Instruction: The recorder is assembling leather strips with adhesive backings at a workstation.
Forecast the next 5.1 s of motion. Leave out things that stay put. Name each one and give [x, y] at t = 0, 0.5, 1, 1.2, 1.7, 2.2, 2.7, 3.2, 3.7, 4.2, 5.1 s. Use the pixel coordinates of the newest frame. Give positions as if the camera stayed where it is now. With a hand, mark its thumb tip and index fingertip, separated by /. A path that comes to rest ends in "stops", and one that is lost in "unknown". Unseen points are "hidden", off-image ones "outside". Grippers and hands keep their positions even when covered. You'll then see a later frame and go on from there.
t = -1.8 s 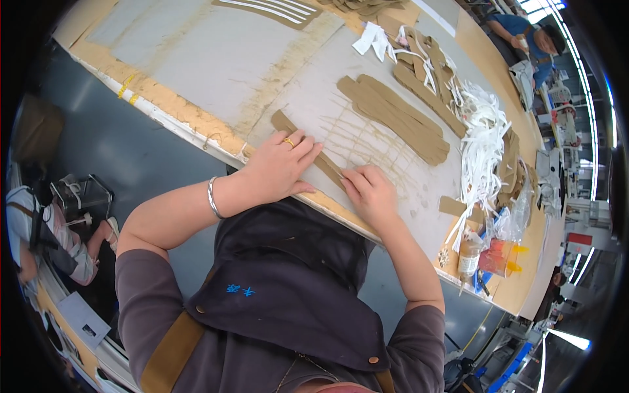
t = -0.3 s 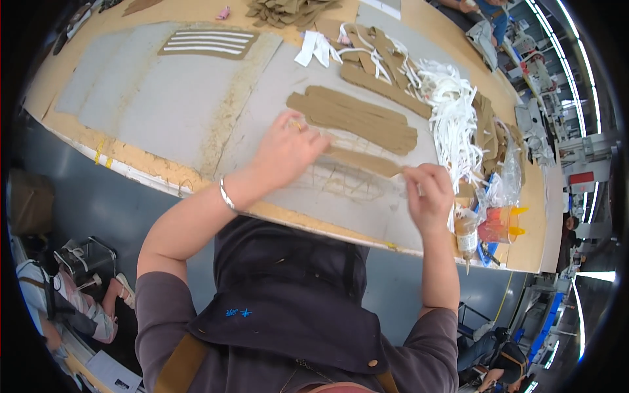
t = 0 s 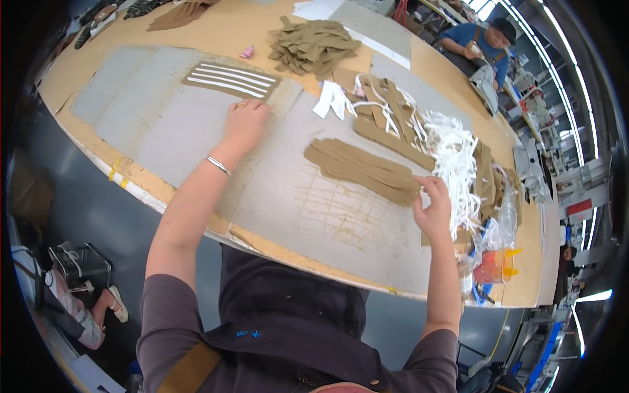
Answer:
tan leather strip with white tape: [225, 87] [220, 85] [137, 92] [135, 101] [313, 245] [305, 241] [301, 241] [311, 245] [316, 243] [315, 244] [365, 173]
left hand: [263, 118]/[269, 109] [255, 102]/[255, 98] [112, 102]/[119, 100] [136, 115]/[134, 113] [289, 229]/[293, 218] [293, 230]/[294, 226] [261, 229]/[278, 218] [303, 265]/[305, 224] [323, 288]/[338, 247] [320, 295]/[344, 255] [280, 120]/[289, 114]
right hand: [417, 193]/[413, 178] [288, 119]/[280, 93] [286, 122]/[276, 95] [265, 138]/[264, 112] [376, 268]/[378, 260] [307, 239]/[308, 228] [315, 242]/[312, 235] [325, 246]/[324, 237] [361, 268]/[360, 259] [363, 279]/[360, 262] [422, 198]/[416, 191]

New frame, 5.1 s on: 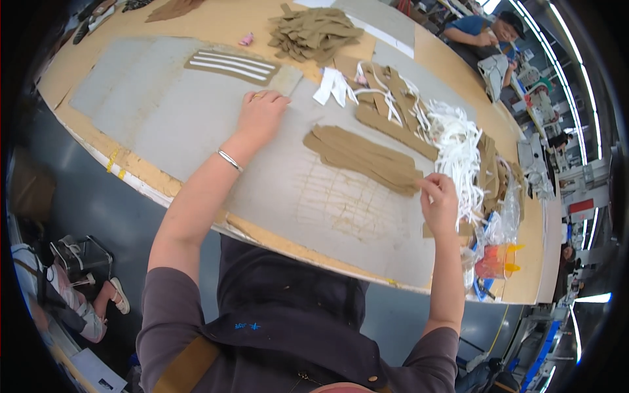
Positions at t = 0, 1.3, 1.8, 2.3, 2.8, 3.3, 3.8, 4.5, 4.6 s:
tan leather strip with white tape: [228, 70] [145, 113] [316, 235] [301, 221] [301, 224] [300, 221] [318, 233] [315, 235] [313, 232]
left hand: [279, 108]/[289, 101] [186, 131]/[183, 127] [289, 221]/[294, 208] [292, 213]/[296, 206] [279, 214]/[289, 211] [287, 235]/[290, 203] [314, 278]/[331, 234] [301, 270]/[311, 221] [279, 245]/[278, 196]
right hand: [424, 188]/[418, 182] [256, 135]/[251, 125] [384, 252]/[382, 242] [305, 222]/[307, 211] [311, 224]/[310, 218] [303, 218]/[302, 212] [353, 256]/[352, 247] [354, 275]/[356, 255] [355, 275]/[357, 256]

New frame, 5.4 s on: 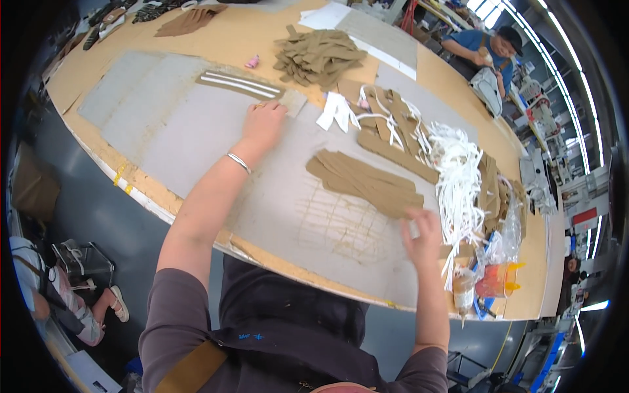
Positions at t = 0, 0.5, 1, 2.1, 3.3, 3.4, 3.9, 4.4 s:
tan leather strip with white tape: [237, 87] [229, 81] [184, 107] [300, 266] [279, 254] [279, 254] [289, 261] [314, 263]
left hand: [279, 118]/[285, 112] [260, 91]/[257, 92] [172, 84]/[170, 80] [257, 225]/[262, 222] [270, 227]/[280, 226] [264, 226]/[277, 226] [290, 266]/[296, 230] [312, 299]/[327, 258]
right hand: [402, 224]/[403, 213] [353, 232]/[350, 227] [338, 234]/[339, 223] [356, 269]/[357, 264] [301, 242]/[298, 235] [303, 243]/[299, 237] [313, 251]/[311, 243] [355, 281]/[353, 273]

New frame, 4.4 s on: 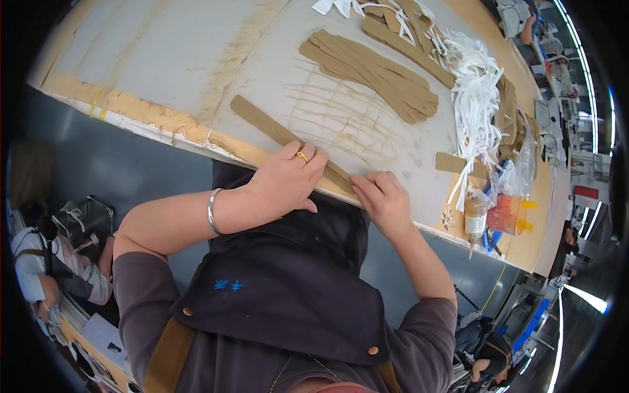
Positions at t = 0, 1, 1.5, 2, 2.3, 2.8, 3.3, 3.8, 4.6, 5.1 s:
left hand: [309, 209]/[325, 157] [318, 216]/[338, 176] [316, 215]/[330, 176] [322, 214]/[333, 173] [319, 214]/[330, 173] [317, 209]/[328, 171] [321, 201]/[328, 165] [322, 166]/[318, 166] [318, 163]/[317, 167] [306, 172]/[317, 148]
right hand: [358, 188]/[356, 177] [359, 182]/[361, 181] [351, 180]/[358, 175] [350, 172]/[353, 172] [344, 172]/[350, 170] [336, 163]/[341, 161] [338, 160]/[340, 158] [336, 164]/[338, 162] [333, 163]/[334, 163] [337, 165]/[338, 160]

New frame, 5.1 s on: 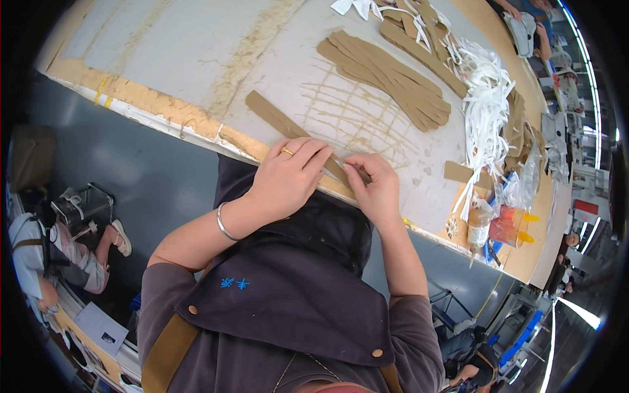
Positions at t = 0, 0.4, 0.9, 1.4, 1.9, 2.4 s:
tan leather strip with white tape: [314, 146] [316, 149] [317, 155] [312, 149] [385, 80] [380, 84]
left hand: [316, 174]/[330, 150] [328, 204]/[345, 164] [316, 211]/[352, 174] [323, 207]/[345, 166] [301, 12]/[311, 5] outside
right hand: [347, 168]/[349, 163] [357, 182]/[356, 172] [361, 206]/[365, 180] [353, 211]/[356, 194] [429, 135]/[435, 122] [408, 138]/[413, 134]

